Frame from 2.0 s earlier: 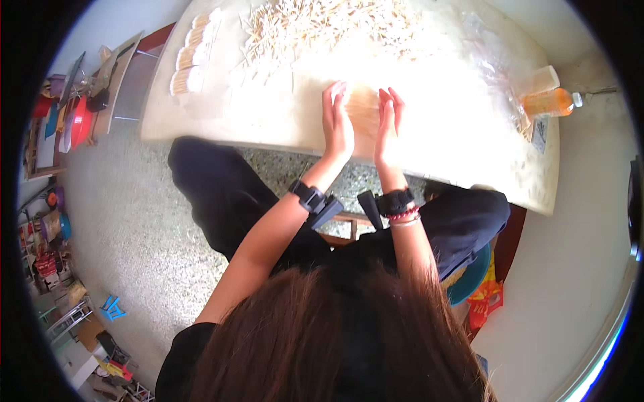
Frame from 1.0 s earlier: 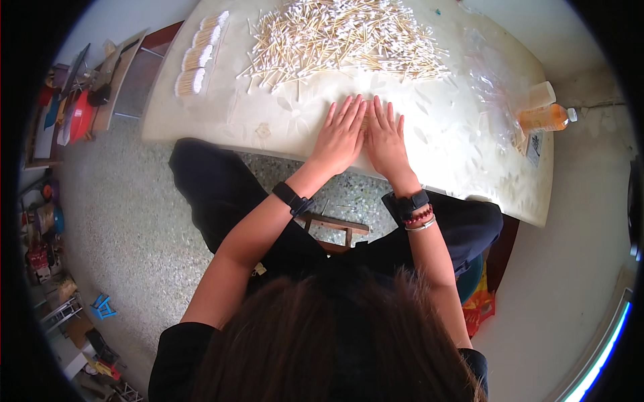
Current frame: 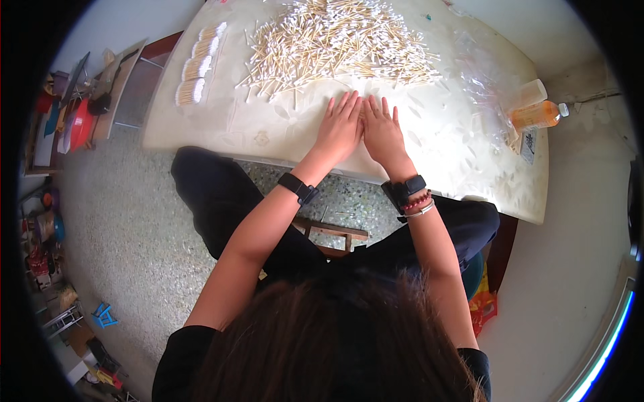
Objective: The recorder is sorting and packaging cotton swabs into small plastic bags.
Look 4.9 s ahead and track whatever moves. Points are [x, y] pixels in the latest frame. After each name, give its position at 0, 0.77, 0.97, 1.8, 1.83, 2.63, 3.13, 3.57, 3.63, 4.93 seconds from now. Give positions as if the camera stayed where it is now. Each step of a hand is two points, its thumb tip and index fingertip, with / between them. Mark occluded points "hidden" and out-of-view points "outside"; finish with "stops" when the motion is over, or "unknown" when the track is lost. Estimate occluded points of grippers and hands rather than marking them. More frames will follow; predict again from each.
small batch of aligned cotton swabs: [361, 121] [362, 131] [359, 129] [380, 144] [378, 143] hidden hidden hidden hidden hidden
left hand: [361, 122]/[359, 98] [357, 142]/[358, 115] [361, 140]/[358, 109] [305, 231]/[302, 234] [310, 232]/[308, 233] [318, 198]/[318, 199] [311, 192]/[311, 192] [314, 194]/[314, 194] [321, 189]/[321, 190] [351, 211]/[350, 211]
right hand: [364, 121]/[365, 99] [373, 128]/[366, 112] [369, 134]/[366, 114] [378, 149]/[386, 120] [378, 149]/[386, 120] unknown

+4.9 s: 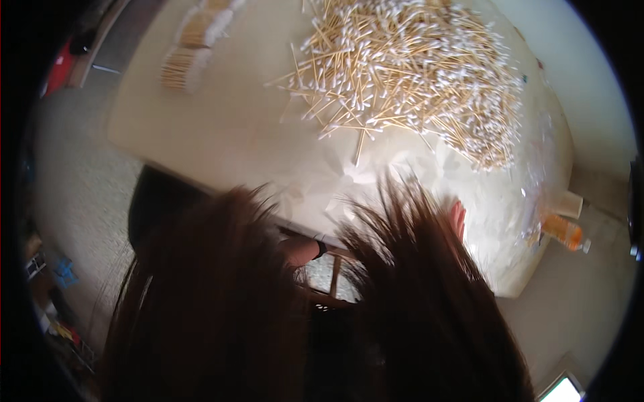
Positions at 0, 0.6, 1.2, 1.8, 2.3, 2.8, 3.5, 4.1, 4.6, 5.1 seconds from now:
small batch of aligned cotton swabs: hidden hidden [404, 184] [408, 186] [410, 192] [410, 202] [412, 200] [409, 192] stops
left hand: [351, 243]/[350, 242] [397, 254]/[398, 250] [423, 165]/[429, 153] [407, 190]/[416, 156] [412, 179]/[424, 147] [418, 157]/[422, 130] [393, 196]/[424, 175] [400, 200]/[417, 175] [410, 182]/[413, 182] [412, 187]/[423, 159]

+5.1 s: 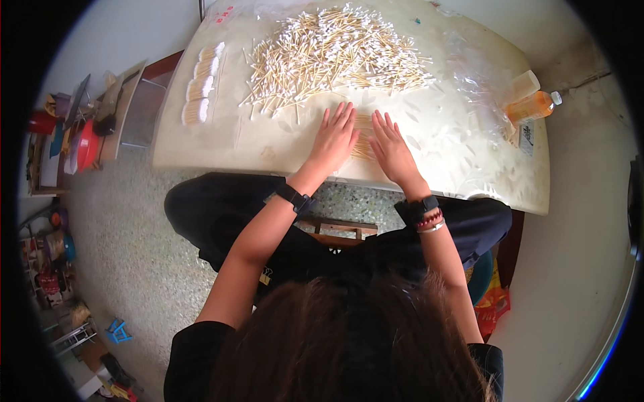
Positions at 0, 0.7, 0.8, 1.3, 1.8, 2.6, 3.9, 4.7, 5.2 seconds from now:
left hand: [357, 131]/[354, 110] [347, 123]/[342, 102] [339, 123]/[334, 101] [360, 166]/[355, 136] [363, 154]/[356, 128] [355, 157]/[356, 133] [343, 111]/[338, 94] [344, 99]/[352, 91] [353, 128]/[353, 104]
right hand: [368, 140]/[375, 116] [384, 119]/[383, 109] [394, 121]/[393, 110] [366, 171]/[367, 144] [368, 158]/[364, 132] [368, 161]/[368, 137] [389, 119]/[395, 104] [392, 117]/[394, 104] [370, 127]/[379, 100]

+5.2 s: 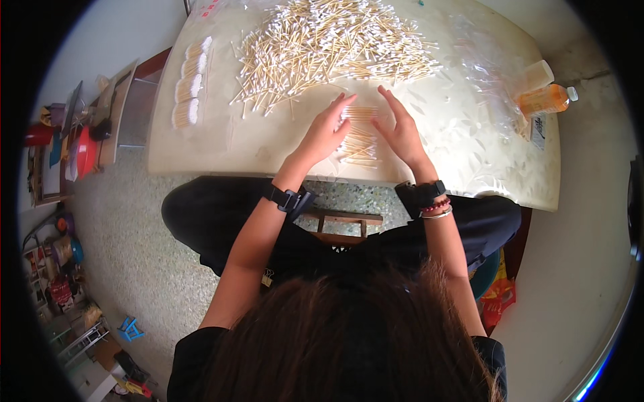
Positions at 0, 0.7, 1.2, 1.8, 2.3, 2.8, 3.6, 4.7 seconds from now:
left hand: [354, 122]/[352, 95] [353, 149]/[356, 119] [353, 160]/[354, 129] [347, 173]/[350, 139] [346, 157]/[353, 141] [349, 155]/[349, 146] [352, 157]/[352, 138] [341, 145]/[328, 117]
right hand: [372, 120]/[381, 90] [369, 146]/[371, 117] [359, 164]/[371, 134] [365, 173]/[368, 144] [370, 159]/[368, 148] [370, 151]/[371, 146] [368, 159]/[371, 137] [378, 147]/[389, 123]

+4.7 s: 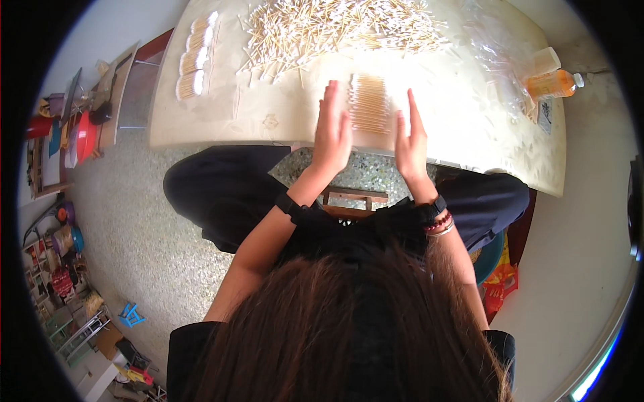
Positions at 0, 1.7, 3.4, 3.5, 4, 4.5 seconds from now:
small batch of aligned cotton swabs: [369, 104] [369, 104] [369, 104] [369, 104] [376, 88] [375, 89]
left hand: [353, 113]/[340, 85] [332, 67]/[329, 57] [334, 84]/[328, 69] [338, 85]/[330, 69] [347, 75]/[341, 61] [347, 75]/[338, 60]
right hand: [391, 115]/[401, 94] [423, 80]/[423, 68] [420, 93]/[417, 78] [416, 94]/[415, 78] [412, 90]/[415, 74] [405, 88]/[411, 71]

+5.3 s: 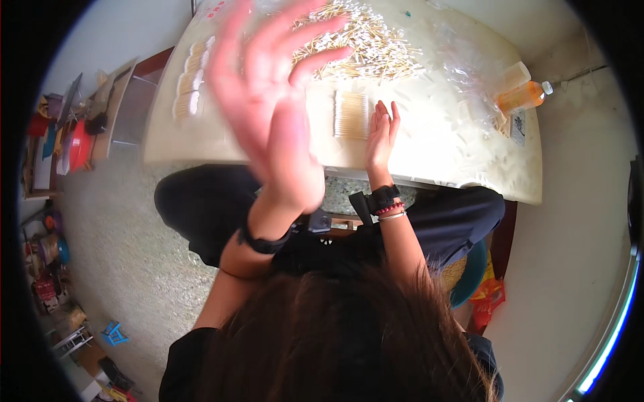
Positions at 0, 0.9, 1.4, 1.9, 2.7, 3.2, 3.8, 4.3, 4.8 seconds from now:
left hand: [296, 90]/outside [124, 258]/[90, 182] [213, 209]/[208, 202] [348, 155]/[348, 122] [353, 162]/[351, 130] unknown
right hand: [387, 114]/[392, 101] [382, 117]/[394, 104] [373, 120]/[386, 104] [354, 143]/[359, 116] [354, 157]/[356, 133] [352, 143]/[356, 118] unknown

